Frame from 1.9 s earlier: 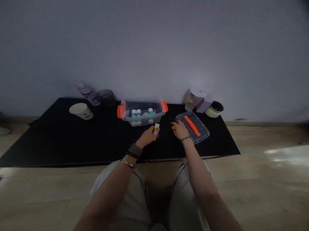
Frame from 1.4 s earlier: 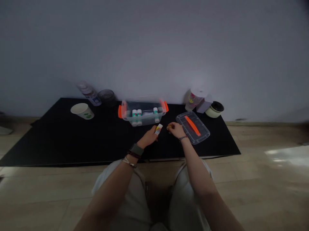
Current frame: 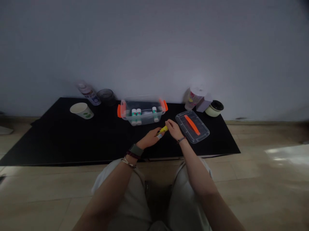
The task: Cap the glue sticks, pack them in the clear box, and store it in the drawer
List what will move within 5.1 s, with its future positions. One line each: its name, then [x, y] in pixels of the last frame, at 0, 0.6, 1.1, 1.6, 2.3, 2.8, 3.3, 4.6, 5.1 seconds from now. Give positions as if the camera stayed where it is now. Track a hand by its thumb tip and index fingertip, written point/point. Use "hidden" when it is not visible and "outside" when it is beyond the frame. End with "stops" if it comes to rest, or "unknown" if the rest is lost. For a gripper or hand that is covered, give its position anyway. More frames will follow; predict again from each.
yellow glue stick: [162, 132] [163, 132] [164, 131] [165, 128] [178, 126] [177, 126] [178, 125] hidden [172, 129]
clear box with orange latches: [142, 111] [142, 111] [142, 111] [142, 111] [142, 111] [142, 111] [149, 114] [165, 123] [164, 124]
left hand: [164, 133]/[163, 133] [162, 135]/[163, 132] [165, 132]/[166, 131] [163, 131]/[165, 128] [145, 118]/[142, 110] [130, 114]/[128, 106] [137, 118]/[133, 106] [148, 133]/[150, 118] [148, 135]/[151, 119]
right hand: [165, 122]/[168, 128] [166, 126]/[167, 129] [167, 121]/[169, 127] [167, 121]/[168, 125] [183, 116]/[178, 117] [180, 116]/[175, 117] [176, 115]/[177, 117] unknown

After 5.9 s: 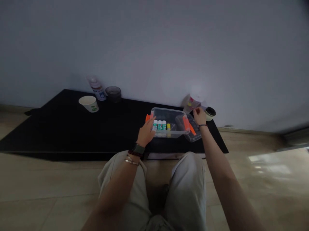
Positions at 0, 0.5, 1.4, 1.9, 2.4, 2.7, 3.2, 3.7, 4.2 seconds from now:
clear lid with orange handle: [191, 127] [190, 127] [201, 116] [181, 116] [170, 121] stops
left hand: [152, 130]/[156, 117] [152, 127]/[155, 117] [152, 127]/[156, 117] [153, 124]/[154, 114] [149, 119]/[149, 115] [151, 121]/[150, 116] [150, 124]/[150, 116] stops
right hand: [193, 112]/[192, 112] [190, 129]/[192, 128] [197, 118]/[197, 114] [184, 121]/[185, 116] [176, 124]/[174, 120] [175, 124]/[173, 120] [155, 118]/[156, 108] [151, 118]/[152, 108] [152, 116]/[153, 107]

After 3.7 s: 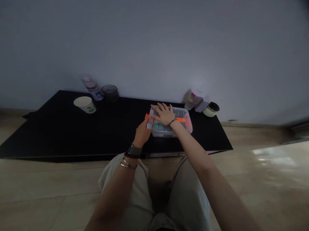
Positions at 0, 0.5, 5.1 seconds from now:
white drawer: [171, 155] [171, 155] [193, 182]
left hand: [149, 122]/[149, 115] [149, 123]/[149, 114] [163, 201]/[167, 194]

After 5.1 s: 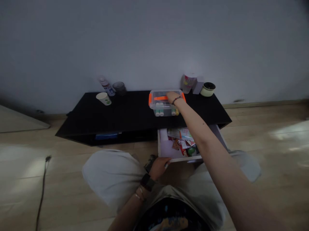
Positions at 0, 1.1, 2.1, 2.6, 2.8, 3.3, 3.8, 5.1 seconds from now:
clear box with orange latches: hidden [194, 138] [180, 145] [179, 147] [180, 144] [181, 135] [181, 135] hidden
clear lid with orange handle: hidden [194, 134] [179, 142] [179, 144] [180, 142] [181, 133] [181, 133] hidden
white drawer: [191, 146] [192, 152] [192, 146] [192, 146] [192, 146] [191, 140] [191, 137] [191, 131]
left hand: [168, 163]/[172, 160] [168, 164]/[171, 161] [168, 167]/[172, 164] [169, 166]/[172, 163] [168, 163]/[171, 157] [167, 156]/[168, 148] [168, 152]/[168, 149] [165, 138]/[163, 132]

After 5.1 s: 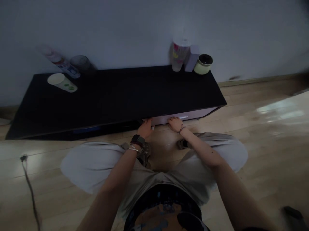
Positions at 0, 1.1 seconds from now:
white drawer: [182, 117] [174, 120]
left hand: [153, 127]/[152, 120] [113, 86]/[109, 72]
right hand: [169, 125]/[168, 123] [171, 83]/[170, 67]

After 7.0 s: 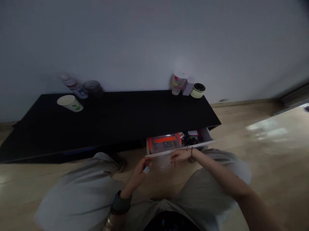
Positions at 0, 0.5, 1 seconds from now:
clear box with orange latches: [165, 144] [165, 152] hidden
clear lid with orange handle: [165, 141] [165, 150] hidden
white drawer: [180, 145] [183, 152] [183, 155]
left hand: [151, 165]/[152, 161] [148, 175]/[155, 162] [149, 167]/[145, 151]
right hand: [172, 160]/[172, 160] [168, 152]/[166, 150] unknown

